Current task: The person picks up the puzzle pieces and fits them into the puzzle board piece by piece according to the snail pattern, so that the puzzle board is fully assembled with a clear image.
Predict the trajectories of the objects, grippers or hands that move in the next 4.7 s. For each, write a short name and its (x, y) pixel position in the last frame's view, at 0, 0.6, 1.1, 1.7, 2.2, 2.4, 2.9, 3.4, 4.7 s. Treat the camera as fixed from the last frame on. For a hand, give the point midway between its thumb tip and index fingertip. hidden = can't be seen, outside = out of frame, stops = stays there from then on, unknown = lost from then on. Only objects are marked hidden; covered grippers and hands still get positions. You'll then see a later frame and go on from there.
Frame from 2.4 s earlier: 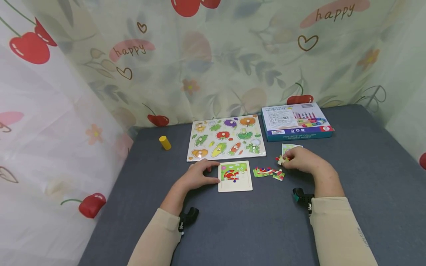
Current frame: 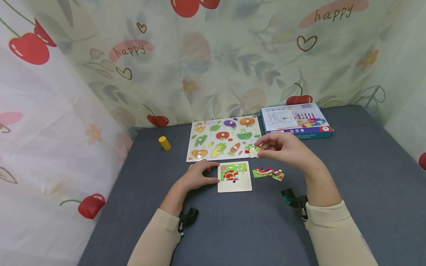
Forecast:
green and white snail head puzzle piece: (254, 150) (241, 157) (240, 160) (243, 172) (242, 175) stops
right hand: (256, 150) (243, 156) (242, 159) (243, 168) (243, 171) (243, 171) (244, 174) (243, 174) (241, 157)

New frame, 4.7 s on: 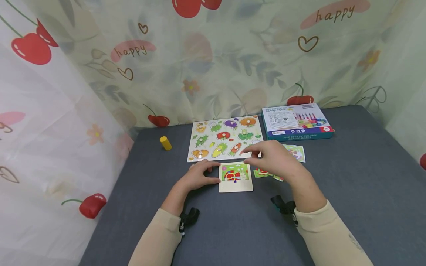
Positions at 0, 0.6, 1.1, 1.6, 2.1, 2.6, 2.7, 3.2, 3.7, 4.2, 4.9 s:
right hand: (243, 158) (252, 153) (261, 153) (268, 157) (265, 163) (259, 169) (258, 169) (256, 171) stops

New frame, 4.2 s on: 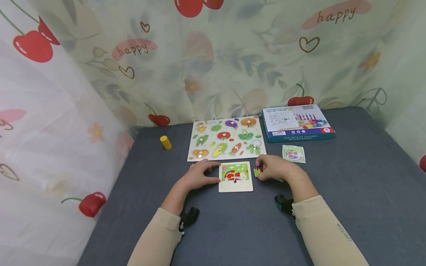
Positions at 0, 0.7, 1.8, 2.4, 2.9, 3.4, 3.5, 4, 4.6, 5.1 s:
green corner puzzle piece with red edge: (258, 172) (257, 172) (256, 159) (250, 158) (237, 159) (230, 168) (227, 172) (226, 181) (226, 184) (225, 184)
right hand: (256, 171) (255, 172) (255, 160) (250, 159) (238, 161) (230, 169) (228, 171) (224, 179) stops

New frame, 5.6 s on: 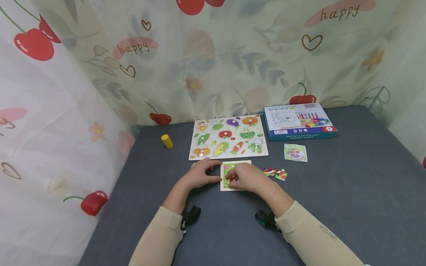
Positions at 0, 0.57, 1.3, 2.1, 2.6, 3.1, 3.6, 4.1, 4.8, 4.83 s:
right hand: (226, 180) (226, 181) (227, 170) (239, 159) (256, 152) (265, 154) (267, 161) (269, 169) (265, 168) (265, 168)

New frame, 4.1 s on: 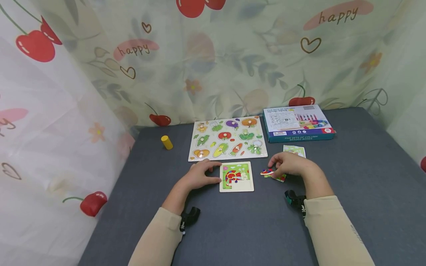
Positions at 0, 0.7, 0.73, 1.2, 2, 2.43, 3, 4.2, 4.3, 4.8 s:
red and purple snail shell puzzle piece: (268, 173) (265, 170) (265, 169) (265, 158) (261, 153) (251, 160) (240, 169) (235, 182) stops
right hand: (268, 170) (264, 169) (264, 169) (264, 160) (261, 156) (253, 162) (241, 169) (237, 182) stops

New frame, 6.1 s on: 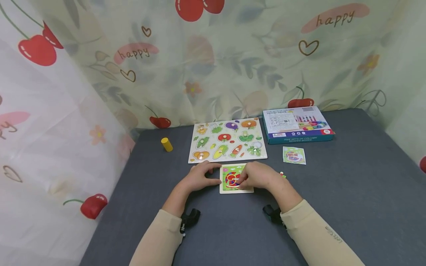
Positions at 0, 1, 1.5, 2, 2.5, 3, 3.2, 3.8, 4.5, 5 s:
green and red corner puzzle piece: (282, 175) (282, 175) (282, 175) (282, 175) (282, 175) (282, 175) (282, 175) (279, 178) (273, 172) (271, 165)
right hand: (238, 185) (237, 172) (247, 163) (262, 157) (273, 157) (277, 165) (278, 169) (278, 176) (273, 173) (271, 166)

